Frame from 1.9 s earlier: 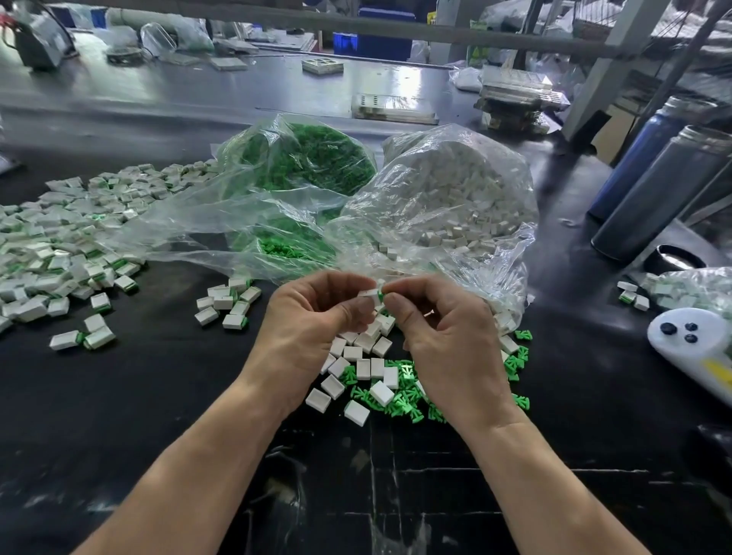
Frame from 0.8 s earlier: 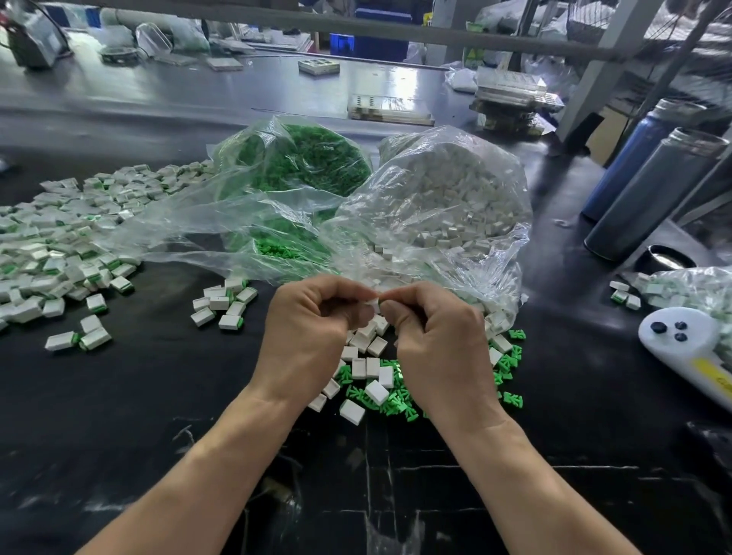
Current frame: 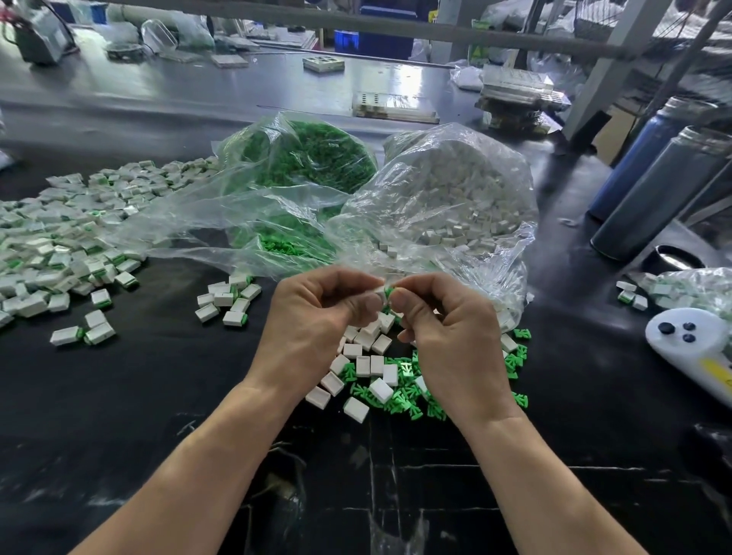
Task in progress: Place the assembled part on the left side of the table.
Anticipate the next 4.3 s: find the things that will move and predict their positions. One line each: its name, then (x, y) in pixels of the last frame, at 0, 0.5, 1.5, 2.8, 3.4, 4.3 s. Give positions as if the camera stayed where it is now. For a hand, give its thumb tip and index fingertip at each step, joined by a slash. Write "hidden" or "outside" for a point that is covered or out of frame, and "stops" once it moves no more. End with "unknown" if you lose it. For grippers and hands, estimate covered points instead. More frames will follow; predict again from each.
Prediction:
white plastic block: (376, 293) (376, 300) (415, 301) (414, 296) (383, 284) hidden
green plastic clip: (387, 293) (384, 300) (425, 300) hidden hidden hidden
left hand: (379, 300)/(379, 286) (377, 308)/(383, 295) (417, 310)/(419, 302) (421, 304)/(421, 297) (390, 294)/(387, 283) (288, 282)/(286, 274)
right hand: (395, 295)/(392, 294) (390, 301)/(386, 299) (432, 279)/(383, 305) (433, 278)/(379, 291) (391, 279)/(389, 279) (392, 304)/(393, 323)

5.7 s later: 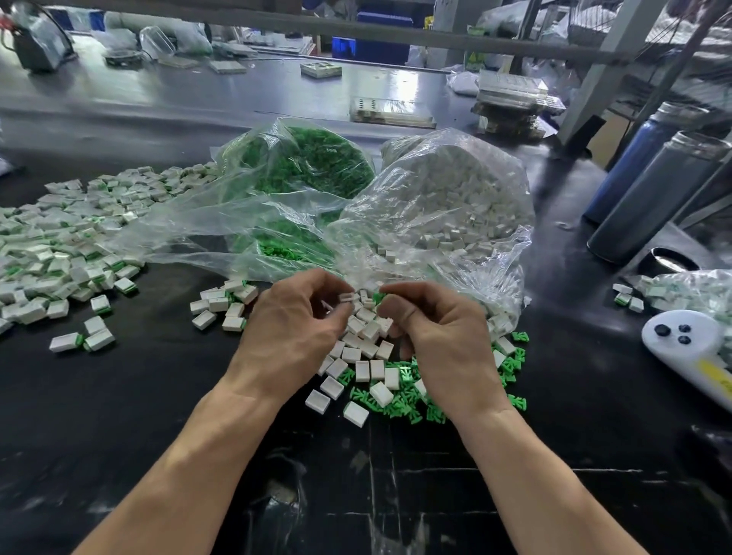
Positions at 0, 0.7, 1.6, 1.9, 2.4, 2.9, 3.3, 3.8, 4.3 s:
white plastic block: (348, 298) (366, 299) (373, 308) (372, 303) (409, 312) (414, 311) (411, 308) (407, 304) (403, 300)
green plastic clip: (379, 298) (379, 299) (381, 308) (380, 302) (419, 312) (423, 310) (420, 307) (416, 304) (412, 301)
left hand: (354, 306)/(353, 294) (374, 309)/(371, 297) (375, 319)/(377, 308) (380, 310)/(380, 304) (413, 321)/(412, 315) (419, 318)/(418, 314) (416, 316)/(417, 313) (412, 310)/(413, 309) (410, 308)/(410, 303)
right hand: (385, 303)/(382, 294) (384, 303)/(380, 297) (385, 311)/(379, 309) (387, 304)/(378, 303) (423, 273)/(378, 311) (427, 280)/(385, 308) (424, 282)/(382, 312) (420, 282)/(377, 309) (430, 267)/(380, 307)

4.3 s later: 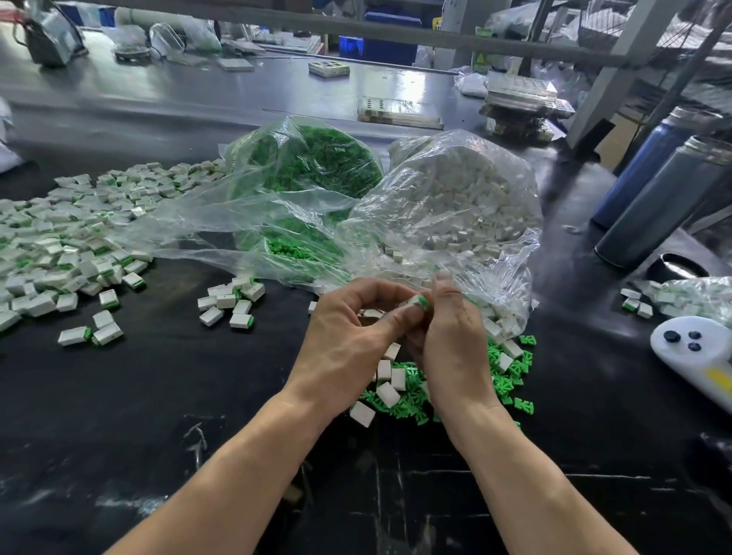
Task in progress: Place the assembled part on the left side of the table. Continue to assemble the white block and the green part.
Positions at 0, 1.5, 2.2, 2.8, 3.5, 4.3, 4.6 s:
white plastic block: (414, 301) hidden hidden (265, 301) stops
green plastic clip: (422, 302) hidden hidden (276, 301) stops
white plastic block: (313, 307) (319, 309) (350, 306) (383, 302) (402, 302) (392, 304) (387, 302)
green plastic clip: hidden hidden hidden (411, 297) (409, 293) (401, 300) (397, 304)
left hand: (419, 308)/(420, 304) (321, 302)/(319, 286) (353, 304)/(347, 299) (390, 315)/(380, 295) (398, 302)/(411, 295) (392, 310)/(394, 300) (389, 310)/(390, 298)
right hand: (440, 268)/(389, 307) (409, 301)/(408, 306) (403, 372)/(404, 353) (415, 298)/(418, 297) (416, 293)/(417, 295) (405, 300)/(407, 305) (401, 307)/(400, 307)

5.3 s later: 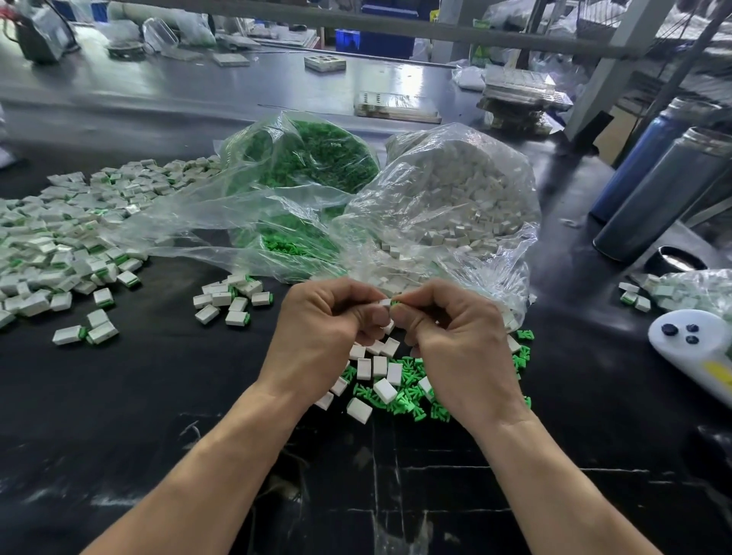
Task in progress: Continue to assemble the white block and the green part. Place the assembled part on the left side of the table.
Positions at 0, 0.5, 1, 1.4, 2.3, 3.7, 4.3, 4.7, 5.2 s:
white plastic block: (384, 303) (407, 299) (411, 301) (408, 297) (407, 292) hidden hidden (255, 288) (255, 288)
green plastic clip: (393, 303) (417, 297) (420, 299) (417, 296) hidden hidden hidden hidden hidden
white plastic block: hidden hidden hidden hidden hidden hidden hidden (336, 320) (347, 294)
left hand: (379, 312)/(389, 306) (411, 306)/(408, 304) (415, 311)/(415, 305) (416, 304)/(417, 300) (414, 296)/(416, 295) (279, 285)/(275, 283) (340, 315)/(333, 317) (339, 322)/(342, 314) (346, 293)/(349, 290)
right hand: (393, 311)/(390, 308) (430, 259)/(379, 328) (428, 267)/(379, 308) (429, 272)/(378, 297) (426, 268)/(372, 299) (397, 294)/(394, 301) (397, 310)/(400, 316) (398, 349)/(403, 350) (397, 355)/(404, 353)

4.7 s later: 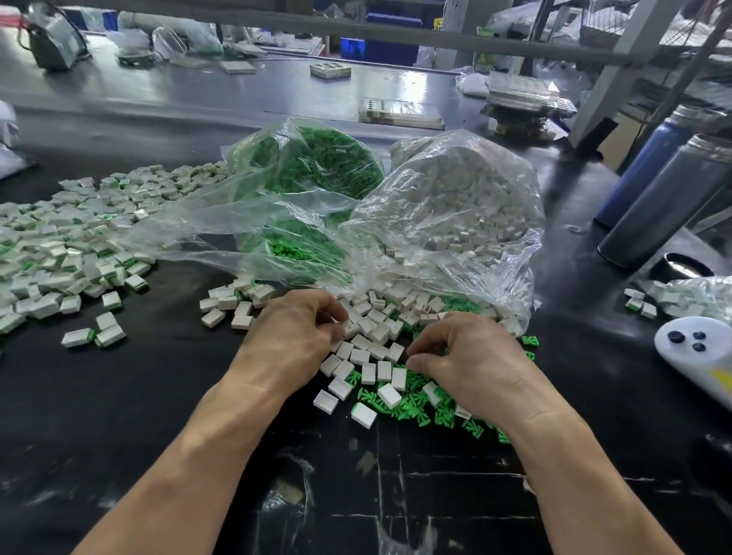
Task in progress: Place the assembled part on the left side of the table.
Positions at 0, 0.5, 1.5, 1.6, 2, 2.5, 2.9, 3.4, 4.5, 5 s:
white plastic block: (341, 325) (352, 298) (389, 308) (387, 311) (388, 311) (387, 310) (389, 308) (390, 310) hidden (379, 300)
green plastic clip: hidden hidden (400, 304) (396, 308) (396, 307) (395, 308) (396, 304) (397, 307) (390, 311) (386, 298)
left hand: (343, 327)/(346, 319) (350, 297)/(354, 295) (391, 313)/(389, 307) (390, 315)/(391, 307) (386, 314)/(392, 306) (388, 313)/(391, 305) (388, 311)/(391, 305) (387, 313)/(391, 304) (381, 311)/(390, 303) (376, 306)/(387, 296)
right hand: (402, 354)/(407, 356) (402, 360)/(408, 358) (405, 302)/(406, 290) (401, 306)/(401, 294) (400, 304)/(402, 294) (398, 302)/(401, 293) (396, 302)/(399, 294) (399, 303)/(401, 305) (398, 313)/(394, 312) (395, 298)/(387, 298)

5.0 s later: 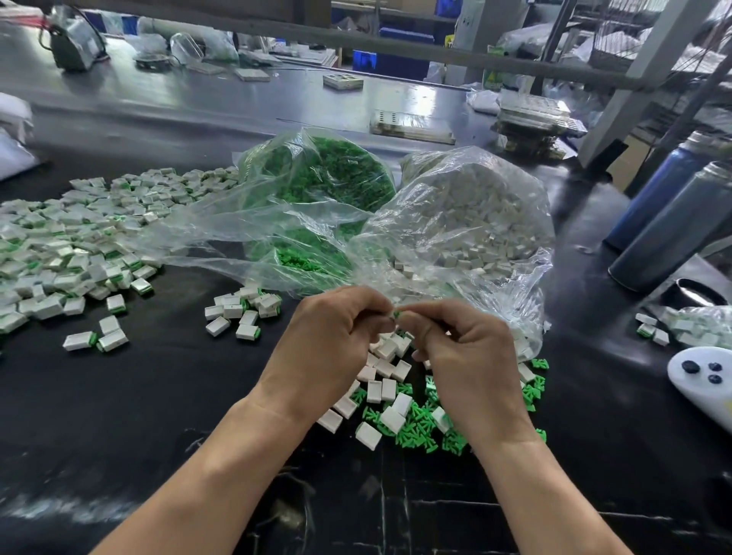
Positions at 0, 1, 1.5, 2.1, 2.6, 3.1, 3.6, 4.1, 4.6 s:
white plastic block: (389, 316) (426, 325) (421, 322) (423, 320) (418, 319) (360, 321) (312, 322) (271, 323) (271, 323)
green plastic clip: (396, 315) (432, 321) (427, 317) (425, 316) (423, 316) hidden hidden hidden hidden
white plastic block: hidden hidden hidden hidden hidden hidden hidden (357, 349) (361, 324)
left hand: (385, 322)/(397, 313) (431, 331)/(431, 327) (426, 327)/(425, 325) (425, 325)/(424, 322) (425, 324)/(420, 322) (299, 303)/(295, 302) (348, 327)/(345, 326) (366, 337)/(358, 337) (369, 322)/(362, 316)
right hand: (405, 315)/(397, 315) (441, 309)/(393, 332) (432, 309)/(384, 315) (433, 306)/(382, 316) (448, 288)/(407, 346) (416, 310)/(408, 350) (411, 322)/(414, 346) (413, 364)/(419, 369) (400, 378)/(405, 376)

